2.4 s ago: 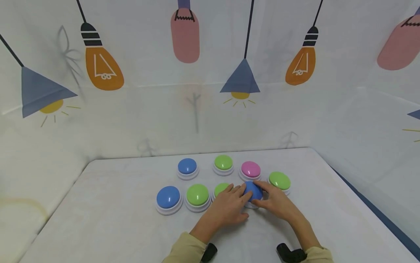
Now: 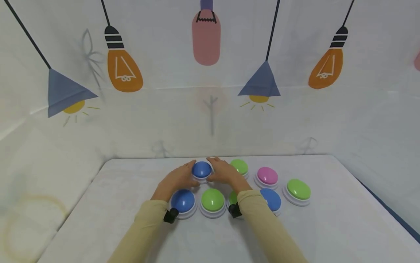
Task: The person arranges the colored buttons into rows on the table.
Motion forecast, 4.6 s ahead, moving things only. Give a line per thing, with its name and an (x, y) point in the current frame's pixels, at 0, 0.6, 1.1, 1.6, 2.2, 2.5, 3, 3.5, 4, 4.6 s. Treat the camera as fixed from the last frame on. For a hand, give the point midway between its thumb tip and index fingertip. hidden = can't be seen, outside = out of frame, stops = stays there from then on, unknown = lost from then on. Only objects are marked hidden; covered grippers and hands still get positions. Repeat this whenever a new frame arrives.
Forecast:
blue push button with white base: (202, 172) (201, 172) (201, 172) (201, 170) (200, 170) (198, 174) (191, 190) (185, 216) (180, 230) (178, 240)
left hand: (197, 174) (195, 176) (194, 174) (194, 172) (193, 172) (191, 177) (183, 195) (177, 224) (174, 241) (174, 251)

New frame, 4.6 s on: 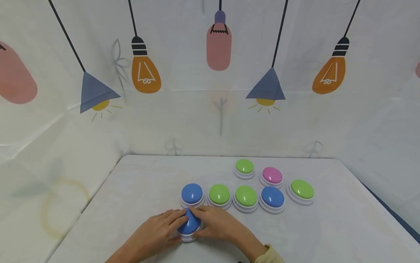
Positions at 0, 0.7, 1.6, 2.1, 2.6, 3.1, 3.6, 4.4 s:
left hand: (184, 234) (185, 236) (196, 222) (214, 200) (228, 180) (238, 167) (242, 171) (243, 171)
right hand: (189, 226) (189, 226) (202, 207) (228, 181) (246, 162) (249, 162) (246, 167) (244, 166)

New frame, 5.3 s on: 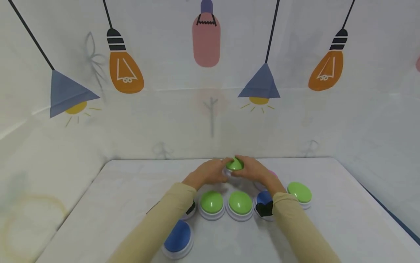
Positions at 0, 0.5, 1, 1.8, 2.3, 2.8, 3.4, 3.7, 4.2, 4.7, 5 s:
green push button with white base: (234, 167) (231, 168) (226, 171) (223, 181) (218, 197) (215, 216) (213, 230) (212, 233) (212, 238) stops
left hand: (232, 171) (227, 172) (223, 177) (220, 191) (213, 206) (213, 226) (212, 241) (211, 245) (210, 248) stops
right hand: (233, 167) (229, 167) (224, 170) (222, 182) (215, 197) (213, 217) (210, 232) (210, 236) stops

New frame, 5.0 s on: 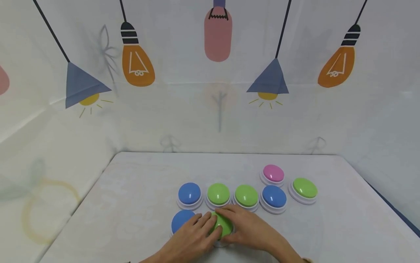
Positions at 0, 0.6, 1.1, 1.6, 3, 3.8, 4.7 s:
left hand: (217, 236) (219, 239) (244, 219) (276, 192) (279, 184) (278, 180) (269, 174)
right hand: (218, 230) (222, 223) (251, 183) (277, 169) (275, 175) (276, 172) (271, 169)

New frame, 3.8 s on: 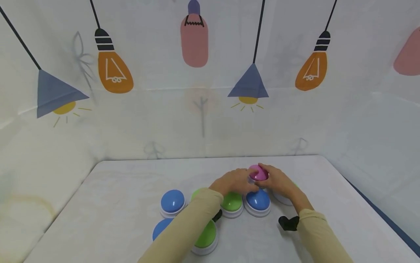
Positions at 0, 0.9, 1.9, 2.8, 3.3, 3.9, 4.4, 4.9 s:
pink push button with white base: (259, 175) (251, 172) (245, 189) (240, 208) (241, 221) (238, 234) (236, 237) (236, 237)
left hand: (261, 182) (250, 177) (242, 197) (237, 221) (239, 234) (234, 243) (231, 245) (231, 247)
right hand: (259, 174) (253, 172) (245, 187) (239, 208) (241, 222) (235, 237) (234, 240) (233, 242)

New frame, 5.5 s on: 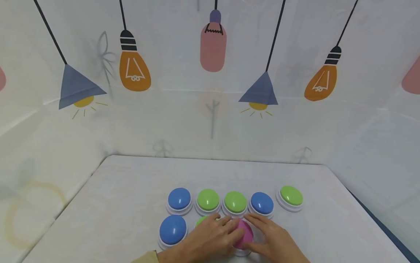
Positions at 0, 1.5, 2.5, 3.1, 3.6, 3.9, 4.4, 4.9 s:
green push button with white base: (291, 197) (291, 197) (292, 198) (293, 196) (292, 194) (291, 194) (290, 201) (281, 213)
left hand: (241, 242) (287, 201) (290, 204) (290, 203) (289, 198) (287, 199) (288, 215) (278, 229)
right hand: (244, 235) (294, 195) (294, 199) (295, 196) (295, 194) (294, 194) (292, 200) (281, 212)

